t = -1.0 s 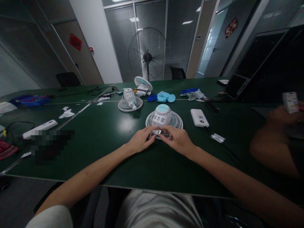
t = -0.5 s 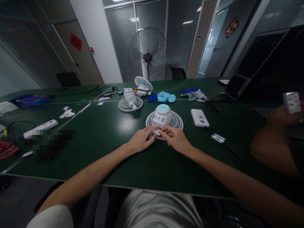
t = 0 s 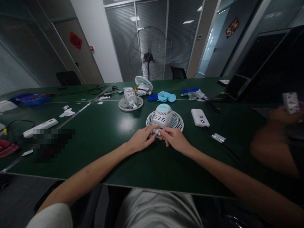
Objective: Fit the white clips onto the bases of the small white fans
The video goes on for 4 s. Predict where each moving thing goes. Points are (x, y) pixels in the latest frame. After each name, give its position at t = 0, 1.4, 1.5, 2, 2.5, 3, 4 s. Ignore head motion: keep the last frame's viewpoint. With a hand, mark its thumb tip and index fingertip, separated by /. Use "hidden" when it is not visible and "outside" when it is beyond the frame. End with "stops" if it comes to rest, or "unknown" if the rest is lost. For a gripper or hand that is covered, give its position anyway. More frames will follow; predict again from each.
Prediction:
right hand: (160, 132)/(160, 137) (161, 132)/(161, 137) (160, 133)/(160, 136) (160, 131)/(160, 138) (161, 135)/(160, 134) (161, 137)/(160, 131) (161, 135)/(161, 137)

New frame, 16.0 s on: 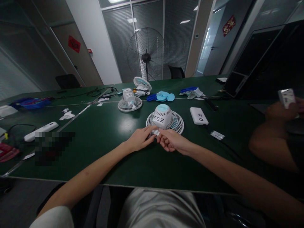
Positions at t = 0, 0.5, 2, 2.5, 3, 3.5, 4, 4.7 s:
small white fan with blue cap: (164, 119) (155, 123) (98, 107) stops
small white fan without cap: (129, 100) (129, 100) (131, 99) (130, 100) (130, 100) (131, 100) (130, 101) (167, 121)
white plastic clip: (156, 132) (138, 130) (91, 113) stops
left hand: (155, 137)/(159, 129) (140, 134)/(141, 129) (133, 106)/(130, 103) (125, 106)/(123, 102) (129, 106)/(124, 101) (129, 108)/(126, 101) (129, 109)/(129, 105) (155, 132)/(157, 127)
right hand: (159, 131)/(158, 142) (154, 141)/(157, 152) unknown

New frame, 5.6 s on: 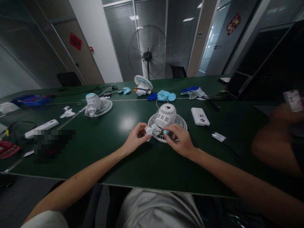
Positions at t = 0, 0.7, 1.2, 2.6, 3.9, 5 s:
white plastic clip: (149, 131) (146, 133) (150, 133) (156, 135) (156, 140) (157, 141)
small light blue knob: (165, 132) (165, 131) (163, 133) hidden (157, 133) (157, 134)
left hand: (151, 136)/(149, 129) (151, 136)/(151, 131) (154, 136)/(154, 129) (156, 138)/(157, 132) (157, 137)/(159, 131) (158, 138)/(161, 132)
right hand: (167, 136)/(163, 130) (165, 135)/(162, 129) (164, 137)/(160, 130) (163, 136)/(158, 132) (166, 136)/(159, 131) (159, 134)/(162, 137)

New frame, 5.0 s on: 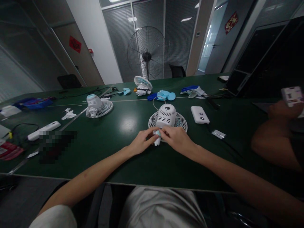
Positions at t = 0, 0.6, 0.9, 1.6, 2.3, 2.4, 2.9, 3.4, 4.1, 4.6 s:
right hand: (160, 132)/(163, 135) (160, 132)/(163, 135) (163, 138)/(159, 131) (163, 136)/(162, 132) stops

